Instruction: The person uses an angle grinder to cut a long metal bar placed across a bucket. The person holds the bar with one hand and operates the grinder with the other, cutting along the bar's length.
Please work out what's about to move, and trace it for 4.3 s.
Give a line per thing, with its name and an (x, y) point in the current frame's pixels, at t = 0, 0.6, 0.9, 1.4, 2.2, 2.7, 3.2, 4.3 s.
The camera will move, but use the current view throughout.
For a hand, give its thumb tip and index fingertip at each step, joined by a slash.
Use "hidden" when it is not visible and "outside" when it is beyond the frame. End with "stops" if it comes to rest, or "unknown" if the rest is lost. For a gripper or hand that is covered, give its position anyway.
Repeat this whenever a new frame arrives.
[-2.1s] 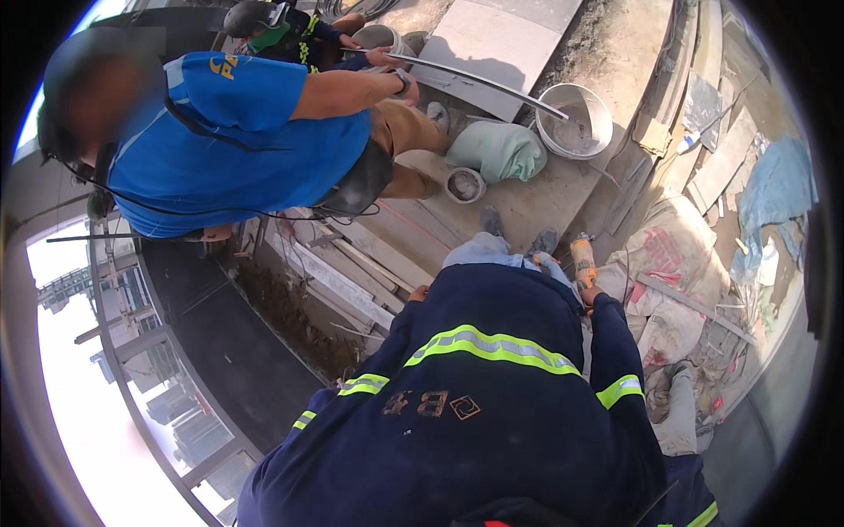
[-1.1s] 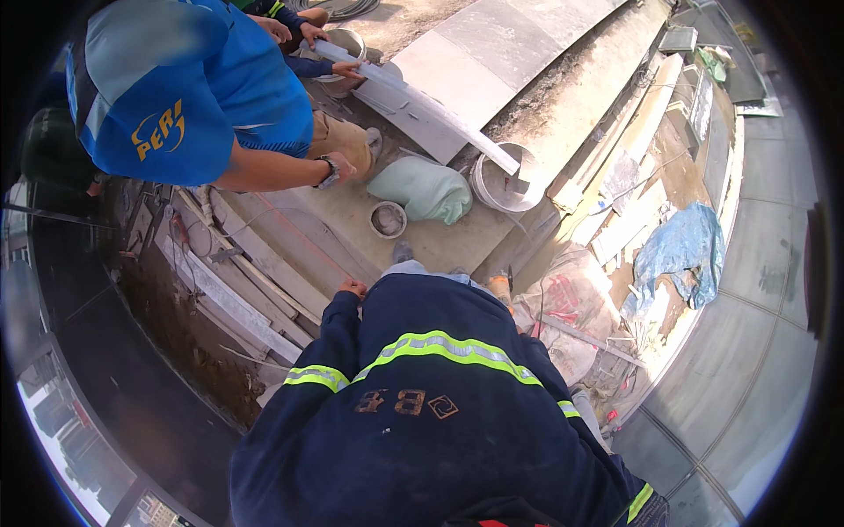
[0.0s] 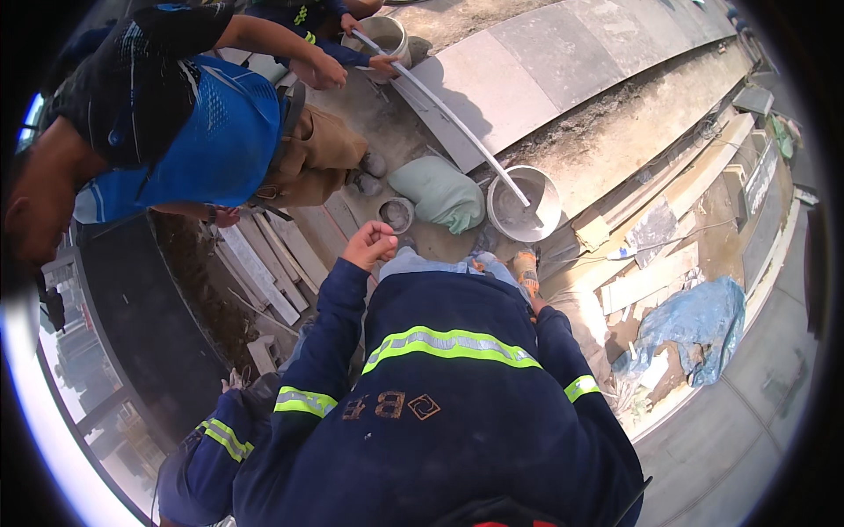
orange angle grinder: (526, 273) (536, 228) (531, 215) (495, 229) (435, 230) (485, 219) (462, 184) (282, 109)
long gray bar: (451, 116) (451, 116) (451, 116) (451, 116) (451, 116) (451, 116) (451, 116) (412, 82)
left hand: (395, 241)/(390, 232) (397, 246)/(393, 246) (511, 162)/(527, 172) (479, 182)/(501, 186) (402, 188)/(426, 188) (461, 179)/(475, 180) (435, 146)/(452, 145) (253, 99)/(282, 94)
right hand: (522, 303)/(522, 307) (534, 292)/(536, 294) (520, 302)/(532, 290) (528, 273)/(497, 293) (475, 258)/(457, 282) (522, 250)/(497, 269) (514, 208)/(491, 233) (454, 124)/(481, 122)

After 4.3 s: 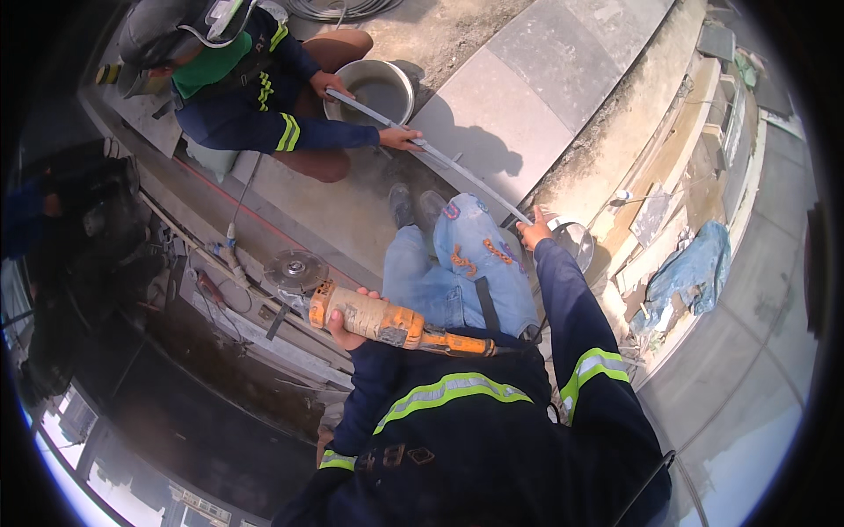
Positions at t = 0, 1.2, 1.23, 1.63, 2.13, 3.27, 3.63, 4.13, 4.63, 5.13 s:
orange angle grinder: (382, 321) (351, 305) (351, 303) (392, 258) (394, 218) (366, 219) (345, 210) (342, 217) (349, 223) (348, 225)
long gray bar: (446, 161) (450, 175) (449, 173) (449, 167) (438, 158) (458, 165) (462, 173) (461, 171) (451, 164) (449, 161)
left hand: (328, 315)/(356, 288) (304, 297)/(324, 276) (306, 293)/(328, 273) (349, 232)/(374, 220) (356, 208)/(384, 189) (335, 188)/(362, 184) (326, 176)/(350, 175) (319, 185)/(344, 184) (323, 194)/(349, 191) (322, 201)/(347, 196)
right hand: (516, 223)/(536, 207) (515, 252)/(526, 264) (515, 253)/(526, 264) (500, 262)/(515, 261) (446, 186)/(458, 163) (454, 166)/(452, 161) (450, 166)/(448, 167) (452, 168)/(450, 165) stops

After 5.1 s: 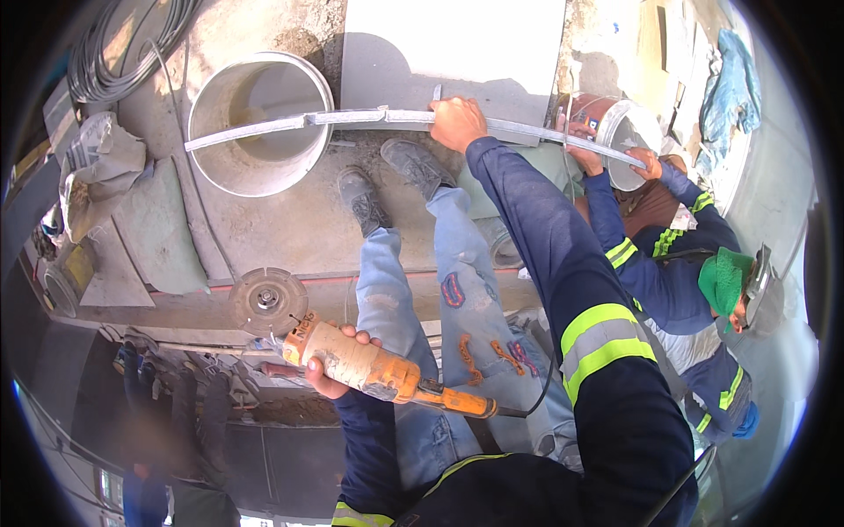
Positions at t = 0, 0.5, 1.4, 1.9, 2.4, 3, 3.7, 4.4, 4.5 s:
orange angle grinder: (363, 366) (375, 360) (374, 297) (264, 367) (295, 323) (322, 226) (308, 208) (276, 186) (274, 183)
long gray bar: (425, 120) (433, 113) (406, 111) stops
left hand: (308, 364)/(330, 322) (323, 353)/(346, 316) (323, 301)/(336, 263) (226, 410)/(216, 356) (250, 352)/(250, 294) (273, 251)/(281, 215) (267, 219)/(277, 194) (227, 196)/(238, 176) (228, 193)/(239, 172)
right hand: (437, 124)/(435, 118) (443, 122)/(445, 96) (449, 285)/(449, 303) (708, 118)/(717, 69) (712, 21)/outside (375, 192)/(387, 211) (361, 190)/(368, 202) (365, 200)/(359, 164) (368, 197)/(358, 159)

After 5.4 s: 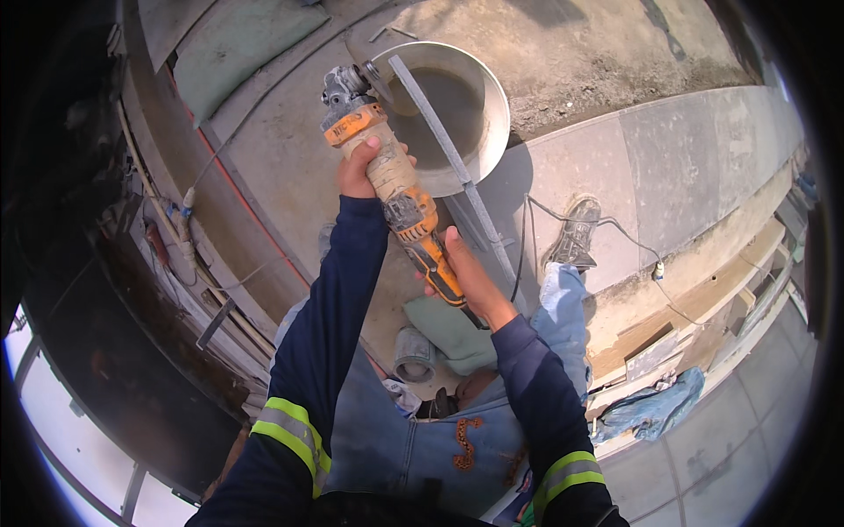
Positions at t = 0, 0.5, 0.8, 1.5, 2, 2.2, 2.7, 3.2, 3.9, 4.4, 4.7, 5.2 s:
orange angle grinder: (394, 184) (403, 167) (403, 169) (404, 166) (458, 124) (480, 113) (408, 142) (393, 157) stops
left hand: (364, 139)/(385, 135) (379, 124)/(388, 120) (375, 130)/(393, 126) (376, 126)/(393, 123) outside outside (382, 108)/(408, 110) (358, 112)/(385, 111) (365, 108)/(389, 110) stops
right hand: (434, 238)/(428, 243) (426, 268)/(449, 232) (432, 264)/(456, 237) (438, 260)/(458, 231) (460, 235)/(478, 218) (475, 225)/(492, 208) (440, 250)/(462, 223) (433, 255)/(453, 223) stops

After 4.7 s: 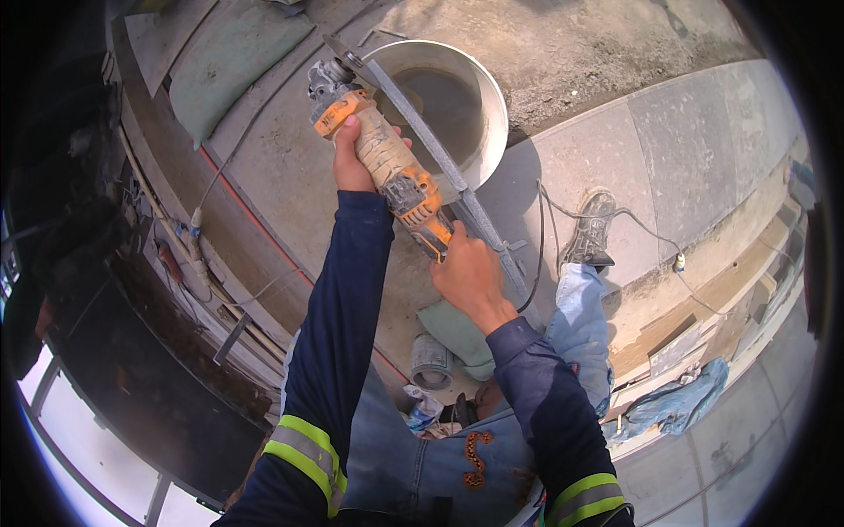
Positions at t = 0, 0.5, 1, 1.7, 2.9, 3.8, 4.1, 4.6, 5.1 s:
left hand: (347, 119)/(374, 116) (348, 118)/(377, 116) (348, 118)/(375, 113) (346, 118)/(374, 114) (364, 120)/(383, 117) stops

